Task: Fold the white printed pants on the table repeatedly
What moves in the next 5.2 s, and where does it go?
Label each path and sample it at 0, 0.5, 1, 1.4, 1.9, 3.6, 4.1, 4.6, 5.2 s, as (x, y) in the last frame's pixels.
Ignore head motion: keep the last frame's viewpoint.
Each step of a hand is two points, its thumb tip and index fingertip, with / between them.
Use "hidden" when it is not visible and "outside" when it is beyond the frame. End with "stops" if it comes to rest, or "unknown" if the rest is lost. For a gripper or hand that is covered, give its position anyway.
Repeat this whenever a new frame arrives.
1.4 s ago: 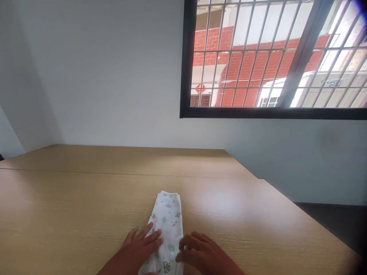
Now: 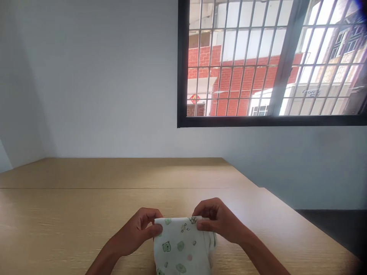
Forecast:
white printed pants: (182, 246) (186, 239) (185, 246) (187, 249) (191, 235) hidden (193, 238) (177, 236) outside
left hand: (162, 222)/(161, 225) (174, 221)/(177, 213) (176, 242)/(175, 215) (177, 233)/(175, 230) (170, 211)/(167, 209) unknown
right hand: (194, 225)/(194, 220) (197, 205)/(199, 205) (192, 237)/(188, 219) (195, 231)/(196, 230) (206, 202)/(211, 198) unknown

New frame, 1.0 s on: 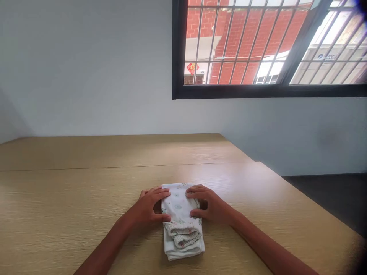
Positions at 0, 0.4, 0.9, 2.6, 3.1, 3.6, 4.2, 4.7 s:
white printed pants: (182, 220) (184, 224) (188, 211) hidden (191, 216) (173, 212) (187, 256) (186, 236)
left hand: (172, 219)/(172, 193) (174, 213)/(171, 208) (165, 190)/(163, 188) unknown
right hand: (190, 214)/(185, 196) (192, 210)/(193, 207) (205, 180)/(210, 175) unknown

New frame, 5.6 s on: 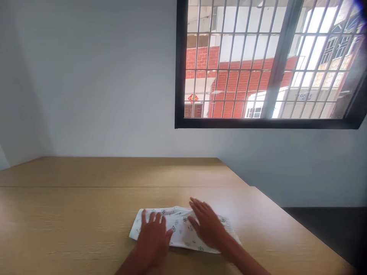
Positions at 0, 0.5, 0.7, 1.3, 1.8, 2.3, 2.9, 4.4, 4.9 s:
white printed pants: (181, 228) (184, 225) (178, 238) (169, 248) (177, 259) (186, 240) (187, 236) stops
left hand: (171, 225)/(166, 218) (157, 222)/(155, 205) (149, 216)/(155, 204) (157, 265)/(161, 245) (148, 241)/(145, 237) (170, 232)/(174, 222) (176, 234)/(175, 219) (170, 224)/(174, 220) (175, 241)/(181, 222)
right hand: (190, 215)/(189, 202) (210, 223)/(210, 206) outside/(209, 247) (183, 259)/(177, 240) (201, 244)/(202, 239) (202, 222)/(198, 218) (196, 223)/(193, 207) (200, 208)/(199, 212) (201, 222)/(191, 216)

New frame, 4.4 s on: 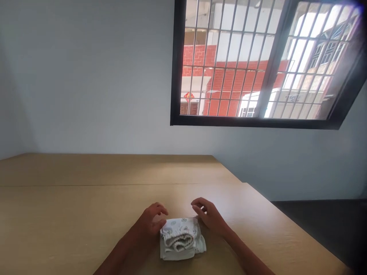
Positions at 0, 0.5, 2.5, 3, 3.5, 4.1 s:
white printed pants: (181, 238) (181, 238) (181, 238) (162, 234) (168, 249) (171, 240)
left hand: (163, 224)/(167, 220) (168, 241)/(174, 221) (158, 233)/(169, 215) (148, 274)/(150, 241) (91, 241)/(99, 229) (168, 243)/(160, 226)
right hand: (194, 207)/(193, 210) (194, 221)/(185, 215) (200, 203)/(196, 192) (188, 201)/(178, 198) (222, 220)/(222, 225) (206, 243)/(206, 248)

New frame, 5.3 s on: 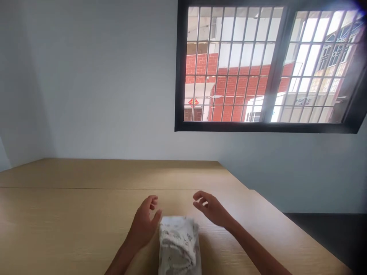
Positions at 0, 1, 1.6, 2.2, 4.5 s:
white printed pants: (179, 244) (180, 248) (181, 249) (178, 246) (168, 235)
left hand: (162, 210)/(159, 202) (168, 258)/(170, 257) (172, 262)/(175, 236) (165, 223)/(164, 224) (136, 268)/(139, 266)
right hand: (194, 201)/(195, 202) (189, 246)/(180, 233) (191, 250)/(186, 238) (193, 215)/(193, 220) (199, 211)/(193, 207)

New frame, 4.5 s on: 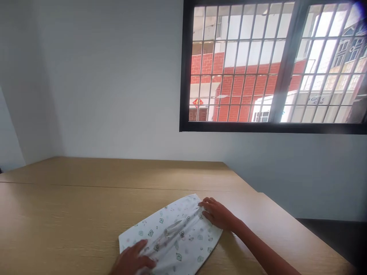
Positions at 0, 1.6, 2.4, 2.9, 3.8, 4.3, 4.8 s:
white printed pants: (173, 235) (179, 242) (176, 240) (179, 244) (182, 257) (180, 247) (179, 233)
left hand: (142, 267)/(144, 264) (173, 256)/(176, 225) (162, 236)/(161, 233) (166, 226)/(162, 230) (169, 253)/(162, 239) (165, 224)/(161, 231) (167, 223)/(163, 212)

